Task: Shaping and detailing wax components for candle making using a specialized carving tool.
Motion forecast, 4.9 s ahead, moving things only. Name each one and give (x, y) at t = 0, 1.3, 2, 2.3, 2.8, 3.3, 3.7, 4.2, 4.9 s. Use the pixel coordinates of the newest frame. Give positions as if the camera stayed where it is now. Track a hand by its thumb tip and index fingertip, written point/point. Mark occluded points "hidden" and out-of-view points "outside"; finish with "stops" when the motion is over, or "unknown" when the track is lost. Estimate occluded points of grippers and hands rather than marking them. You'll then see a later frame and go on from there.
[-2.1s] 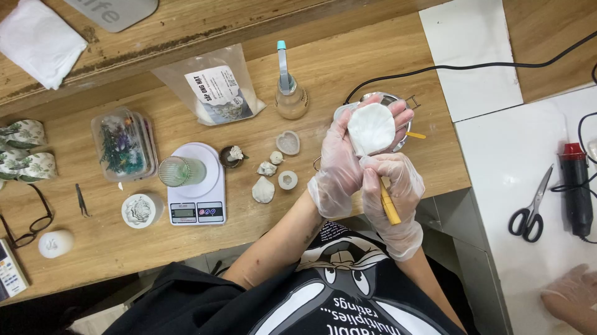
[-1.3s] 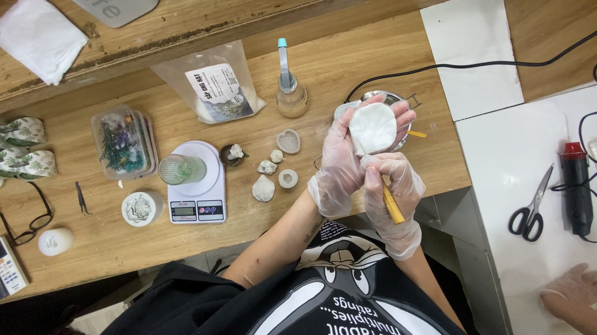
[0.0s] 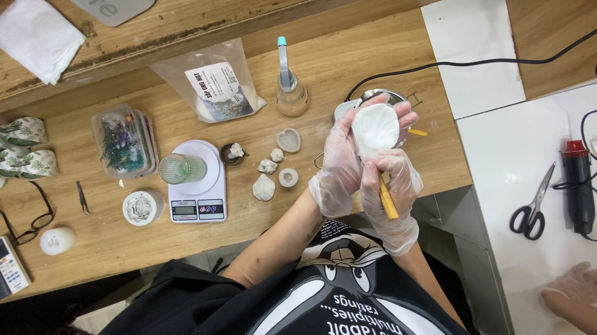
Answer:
white petal-shaped mold with wax: (375, 128) (369, 125) (368, 124) (367, 123) (366, 124) (367, 123) (366, 125) stops
wooden-handled carving tool: (382, 189) (369, 186) (363, 186) (363, 187) (363, 189) (362, 186) (364, 188) (372, 187) (390, 185)
left hand: (353, 106)/(386, 96) (347, 110)/(373, 91) (346, 109)/(371, 88) (344, 107)/(370, 87) (341, 107)/(369, 87) (343, 105)/(371, 87) (342, 107)/(370, 89) (338, 106)/(366, 88) (337, 105)/(366, 87)
right hand: (370, 160)/(376, 166) (358, 157)/(363, 161) (352, 156)/(360, 161) (353, 158)/(360, 162) (356, 161)/(361, 168) (354, 159)/(360, 164) (356, 161)/(362, 165) (362, 163)/(373, 163) (385, 162)/(392, 170)

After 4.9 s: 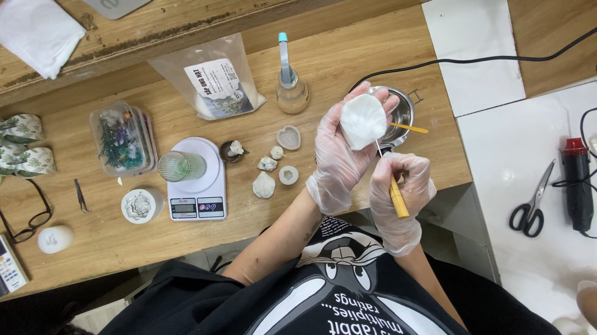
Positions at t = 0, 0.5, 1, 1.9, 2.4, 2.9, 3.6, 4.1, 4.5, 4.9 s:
white petal-shaped mold with wax: (363, 121) (367, 122) (369, 124) (373, 128) (371, 128) (375, 130) (374, 132) (375, 132) (376, 130) (370, 131)
wooden-handled carving tool: (392, 181) (398, 178) (416, 176) (423, 174) (430, 174) (426, 172) (431, 172) (430, 170) (430, 171) (435, 168)
left hand: (338, 102)/(367, 83) (343, 101)/(373, 86) (349, 98)/(381, 91) (352, 101)/(391, 96) (352, 103)/(389, 97) stops
right hand: (387, 158)/(394, 166) (388, 153)/(399, 162) (403, 151)/(411, 158) (408, 151)/(416, 156) (415, 152)/(424, 160) (410, 148)/(420, 152) (418, 151)/(427, 157) (416, 148)/(423, 152) (415, 149)/(423, 154) (426, 150)/(433, 155)

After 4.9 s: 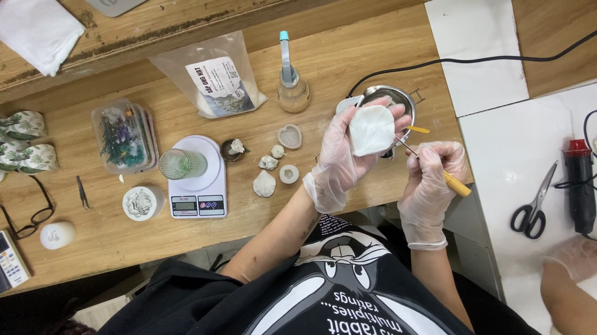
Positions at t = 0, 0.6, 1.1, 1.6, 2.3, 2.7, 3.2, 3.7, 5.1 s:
white petal-shaped mold with wax: (371, 130) (370, 130) (368, 128) (369, 128) (369, 126) (379, 139) stops
wooden-handled carving tool: (436, 168) (443, 167) (443, 170) (441, 171) (439, 171) (476, 133) (471, 98) (471, 98) (480, 102)
left hand: (353, 106)/(389, 98) (351, 105)/(386, 98) (348, 104)/(384, 96) (347, 103)/(385, 96) (347, 100)/(384, 93) (362, 114)/(396, 113) (361, 104)/(409, 117) stops
right hand: (427, 150)/(434, 155) (439, 148)/(445, 156) (441, 148)/(447, 156) (437, 148)/(445, 156) (435, 147)/(441, 159) (462, 125)/(460, 114) (457, 94)/(439, 103) (456, 95)/(438, 111) (465, 98)/(446, 114)

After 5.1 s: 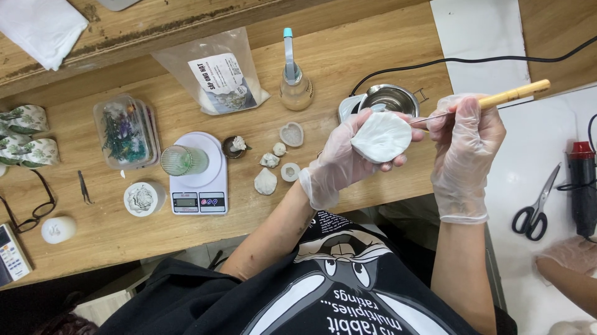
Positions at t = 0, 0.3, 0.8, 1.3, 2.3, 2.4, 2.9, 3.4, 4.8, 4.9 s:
white petal-shaped mold with wax: (382, 137) (382, 137) (382, 136) (382, 137) (377, 125) (378, 127) (379, 132) (382, 132) stops
wooden-handled carving tool: (485, 102) (486, 104) (484, 107) (485, 112) (415, 141) (416, 139) (412, 145) (439, 134) (450, 134) (451, 134)
left hand: (366, 103)/(412, 118) (368, 103)/(413, 118) (368, 104)/(410, 118) (366, 103)/(411, 117) (359, 104)/(387, 95) (362, 107)/(389, 99) (366, 109)/(392, 109) stops
right hand: (471, 98)/(451, 115) (473, 99)/(453, 117) (470, 101)/(452, 118) (469, 108)/(452, 124) (369, 149)/(397, 121) (372, 147)/(398, 120) (380, 147)/(397, 129) (403, 128)/(421, 119) (417, 121)/(437, 114) (418, 121)/(438, 114)

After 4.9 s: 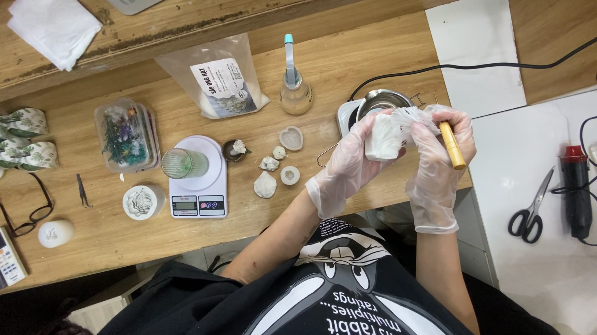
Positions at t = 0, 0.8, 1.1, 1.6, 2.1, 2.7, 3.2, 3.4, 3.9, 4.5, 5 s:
white petal-shaped mold with wax: (384, 137) (377, 132) (377, 138) (369, 137) (336, 133) (348, 120) (371, 119) (374, 118) (369, 116) (361, 112) (369, 115)
wooden-handled carving tool: (448, 136) (457, 140) (425, 125) (466, 128) (435, 139) (445, 144) (456, 152) (458, 154) (479, 152) (436, 143) (452, 154)
long gold spoon: (414, 127) (414, 127) (414, 127) (414, 127) (403, 122) (418, 121) (435, 106) (437, 104) (450, 94) (412, 122) (423, 111)
left hand: (369, 115)/(394, 111) (354, 105)/(394, 99) (366, 111)/(404, 108) (357, 111)/(385, 115) (319, 114)/(332, 116) (331, 107)/(348, 106) (352, 103)/(372, 100) (351, 103)/(373, 98) (348, 102)/(368, 98) (340, 100)/(361, 98) (348, 101)/(367, 97)
right hand: (416, 123)/(436, 117) (433, 128)/(440, 123) (386, 120)/(410, 105) (453, 110)/(455, 107) (419, 127)/(419, 140) (428, 129)/(423, 134) (442, 130)/(436, 138) (442, 129)/(438, 137) (470, 123)/(459, 133) (423, 129)/(417, 136) (439, 132)/(433, 141)

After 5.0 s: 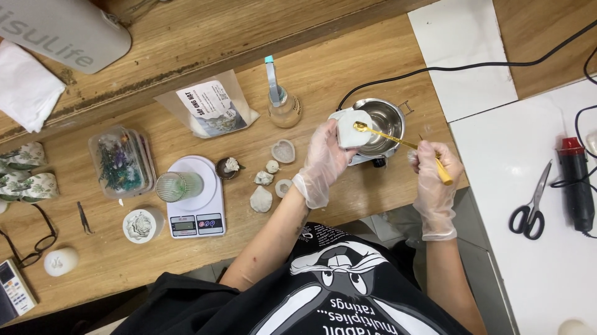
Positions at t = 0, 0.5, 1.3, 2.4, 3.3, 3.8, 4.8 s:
white petal-shaped mold with wax: (354, 128) (356, 129) (362, 136) (360, 135) (364, 137) stops
wooden-handled carving tool: (438, 165) (447, 167) (453, 164) (447, 153) (446, 166) (452, 166) (461, 168)
long gold spoon: (393, 139) (401, 140) (406, 137) (413, 133) (398, 142) (403, 141) (411, 138)
left hand: (332, 118)/(351, 111) (336, 118)/(353, 109) (341, 122)/(361, 116) (338, 123)/(355, 114) (340, 122)/(362, 119) (340, 122)/(362, 118) (341, 119)/(360, 113)
right hand: (423, 143)/(419, 152) (430, 145)/(425, 150) (434, 139)/(428, 149) (433, 132)/(428, 144) (427, 144)/(421, 153) (433, 141)/(427, 151) (443, 141)/(437, 148)

